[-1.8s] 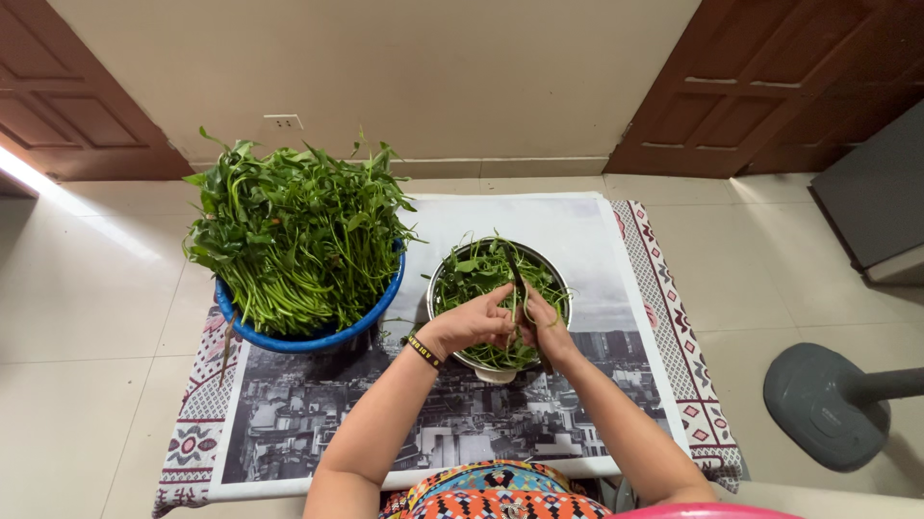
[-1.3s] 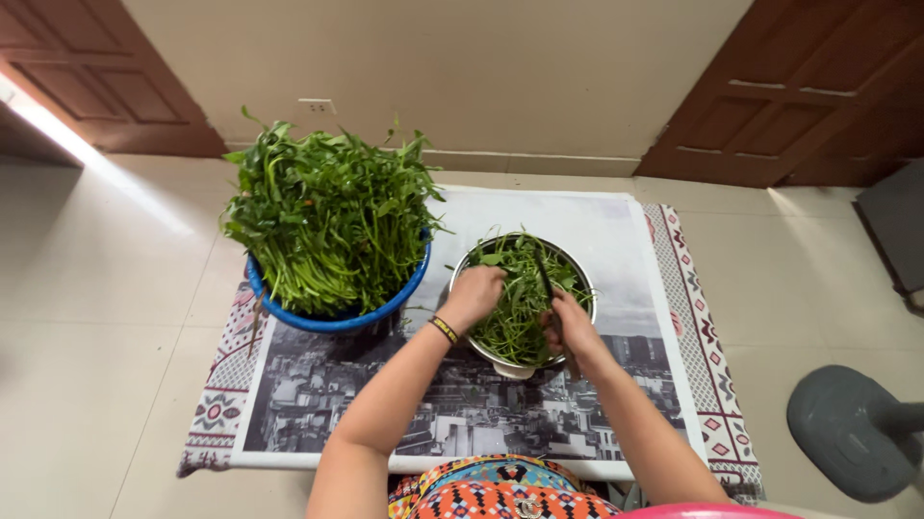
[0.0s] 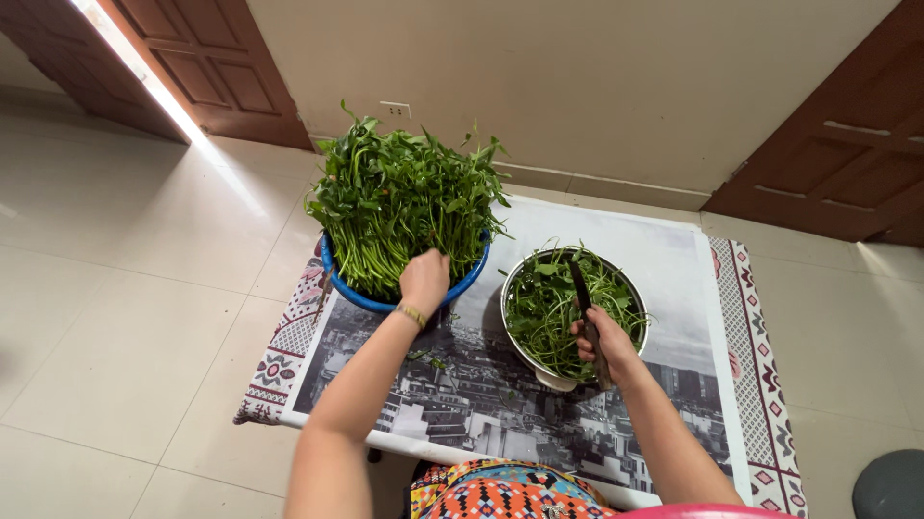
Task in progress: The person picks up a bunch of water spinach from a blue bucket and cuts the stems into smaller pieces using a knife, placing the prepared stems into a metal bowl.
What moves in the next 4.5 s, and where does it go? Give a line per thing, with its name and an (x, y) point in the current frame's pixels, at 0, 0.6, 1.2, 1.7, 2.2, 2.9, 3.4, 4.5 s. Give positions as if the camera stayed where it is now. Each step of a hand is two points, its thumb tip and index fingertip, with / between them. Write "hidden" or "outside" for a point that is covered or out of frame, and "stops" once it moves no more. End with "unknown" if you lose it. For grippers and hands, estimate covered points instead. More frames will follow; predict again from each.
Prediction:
dark-bladed kitchen knife: (588, 317) (579, 313) (576, 320) (566, 322) (576, 319) (605, 314) (611, 300) (593, 316)
leafy water spinach stem: (442, 238) (491, 241) (587, 275) (570, 292) (568, 316) (550, 295) hidden hidden
leafy water spinach stem: hidden hidden hidden hidden hidden hidden (371, 221) (574, 292)
left hand: (451, 261)/(440, 271) (484, 247)/(488, 248) (575, 290)/(579, 294) (561, 313)/(571, 312) (564, 333)/(574, 305) (525, 286)/(528, 281) (385, 238)/(372, 238) (569, 306)/(573, 306)
right hand: (590, 310)/(577, 307) (579, 322)/(577, 295) (586, 347)/(589, 305) (578, 347)/(578, 307) (580, 322)/(581, 291) (612, 307)/(590, 302) (603, 307)/(609, 281) (601, 325)/(591, 324)

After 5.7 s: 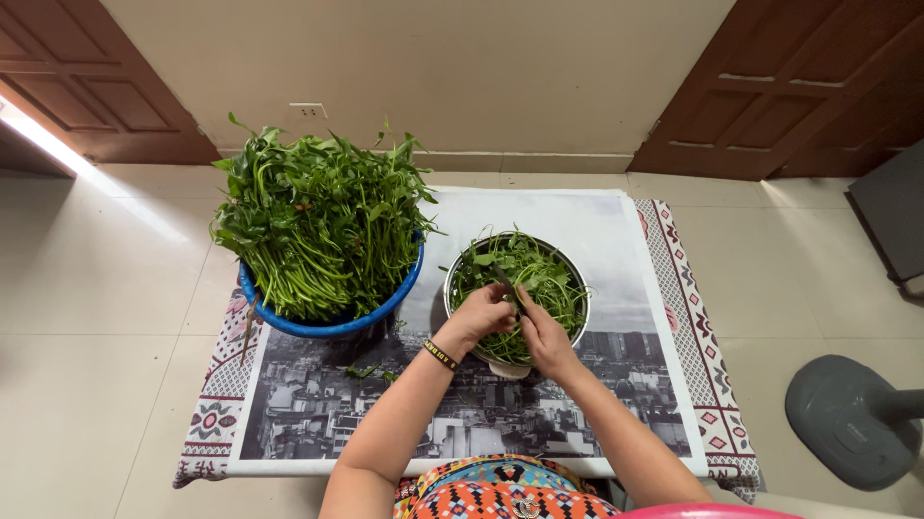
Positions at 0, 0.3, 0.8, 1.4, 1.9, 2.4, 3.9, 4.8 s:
dark-bladed kitchen knife: (517, 301) (525, 304) (542, 304) (546, 298) (529, 304) (508, 315) (526, 309) (512, 298)
leafy water spinach stem: hidden hidden hidden (308, 241) (445, 235) (515, 261) (498, 270) (507, 299)
left hand: (512, 306)/(517, 292) (518, 319)/(525, 287) (498, 305)/(503, 284) (318, 250)/(313, 257) (440, 264)/(445, 259) (504, 274)/(510, 275) (505, 299)/(509, 297) (508, 321)/(517, 288)
right hand: (523, 320)/(521, 284) (531, 309)/(528, 280) (543, 300)/(536, 293) (549, 287)/(535, 269) (531, 316)/(522, 283) (526, 341)/(516, 297) (530, 317)/(526, 292) (519, 309)/(514, 282)

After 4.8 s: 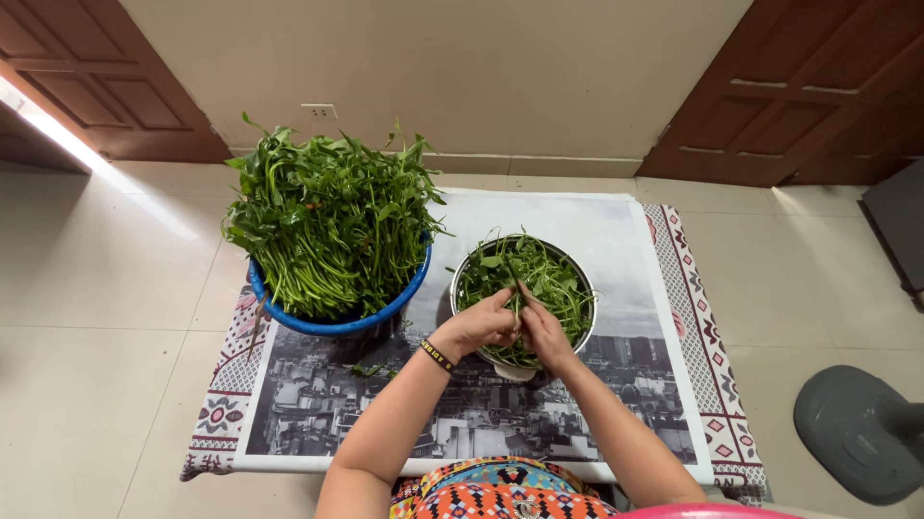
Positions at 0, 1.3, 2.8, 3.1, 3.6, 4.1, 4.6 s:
dark-bladed kitchen knife: (520, 300) (555, 300) (517, 337) (517, 341) (544, 338) (522, 328) (508, 327)
thick water spinach stalk: hidden (313, 247) (528, 261) (522, 265) (525, 257) (528, 265) (526, 271)
left hand: (515, 322)/(525, 290) (331, 253)/(317, 257) (506, 288)/(511, 288) (505, 287)/(511, 286) (519, 285)/(520, 283) (512, 286)/(515, 289) (508, 293)/(511, 295)
right hand: (527, 310)/(522, 284) (556, 293)/(547, 275) (533, 359)/(522, 316) (529, 363)/(525, 314) (544, 327)/(545, 306) (537, 350)/(526, 310) (528, 352)/(516, 308)

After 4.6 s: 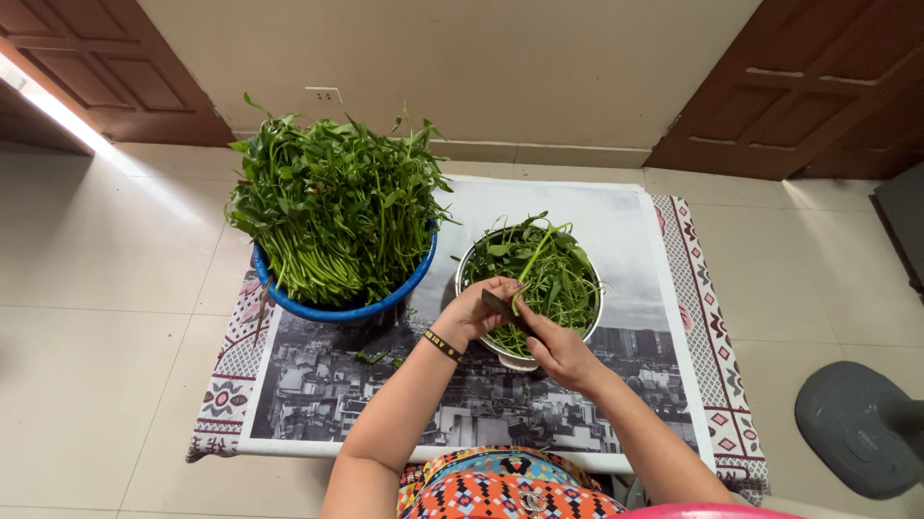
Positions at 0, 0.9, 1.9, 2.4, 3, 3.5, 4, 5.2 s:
dark-bladed kitchen knife: (513, 317) (518, 298) (513, 289) (532, 289) (544, 305) (542, 306) (518, 312) (520, 307)
thick water spinach stalk: (531, 261) (525, 274) (519, 301) (526, 307) (514, 269) (518, 293) (517, 265) (515, 264)
left hand: (513, 283)/(515, 285) (521, 315)/(525, 292) (518, 314)/(523, 282) (522, 332)/(528, 284) (508, 285)/(502, 259) (511, 315)/(514, 318) (512, 297)/(517, 295) (511, 288)/(515, 286)
right hand: (532, 342)/(521, 299) (531, 322)/(527, 283) (524, 308)/(521, 272) (533, 291)/(529, 267) (550, 296)/(536, 312) (548, 294)/(532, 310) (529, 332)/(524, 292) (529, 330)/(528, 287)

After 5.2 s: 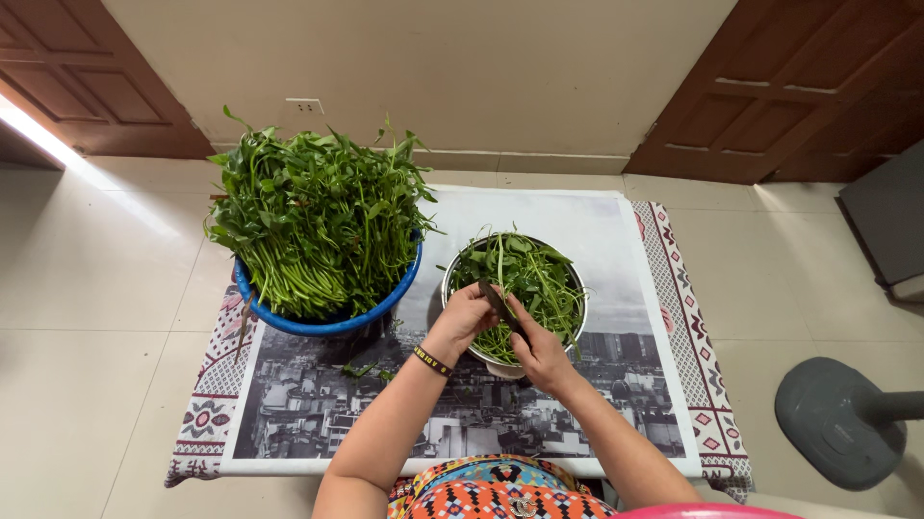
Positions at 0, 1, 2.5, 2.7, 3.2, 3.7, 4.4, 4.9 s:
dark-bladed kitchen knife: (507, 314) (512, 301) (507, 308) (506, 306) (518, 302) (529, 328) (560, 293) (548, 291)
thick water spinach stalk: (501, 271) (508, 294) (503, 269) (510, 272) (514, 292) (519, 296) (527, 282) (529, 284)
left hand: (498, 295)/(501, 294) (505, 318)/(508, 293) (494, 292)/(501, 287) (500, 296)/(505, 294) (509, 320)/(514, 288) (512, 316)/(520, 268) (528, 299)/(528, 298) (528, 294)/(531, 283)
right hand: (516, 336)/(514, 294) (520, 320)/(515, 286) (514, 325)/(510, 285) (515, 324)/(514, 284) (523, 312)/(520, 279) (521, 304)/(508, 294) (550, 303)/(552, 267) (540, 300)/(546, 265)

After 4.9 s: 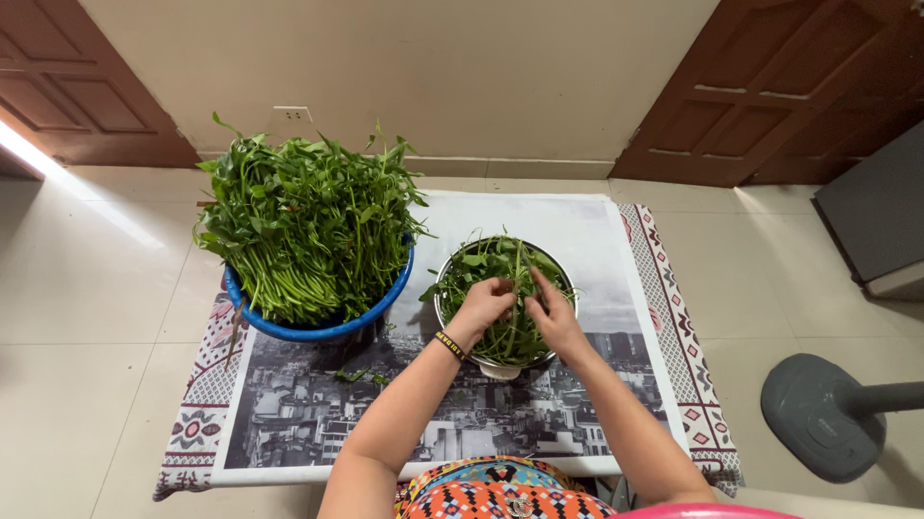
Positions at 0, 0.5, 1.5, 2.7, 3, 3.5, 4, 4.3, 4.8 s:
dark-bladed kitchen knife: (536, 293) (524, 291) (525, 299) (504, 301) (510, 295) (510, 295) (500, 300) (507, 300) (499, 311)
thick water spinach stalk: (517, 285) (518, 312) (494, 280) (500, 265) (501, 274) (513, 306) (498, 276) (501, 285) (495, 299)
left hand: (516, 296)/(519, 285) (519, 303)/(525, 277) (495, 299)/(495, 266) (499, 293)/(506, 287) (504, 307)/(508, 286) (499, 336)/(515, 290) (493, 288)/(498, 281) (499, 299)/(500, 284) (494, 313)/(494, 295)
right hand: (528, 301)/(533, 266) (531, 307)/(530, 273) (529, 291)/(512, 289) (515, 326)/(513, 287) (516, 313)/(514, 278) (517, 284)/(503, 299) (506, 325)/(506, 286) (512, 313)/(511, 279) (507, 317)/(501, 282)

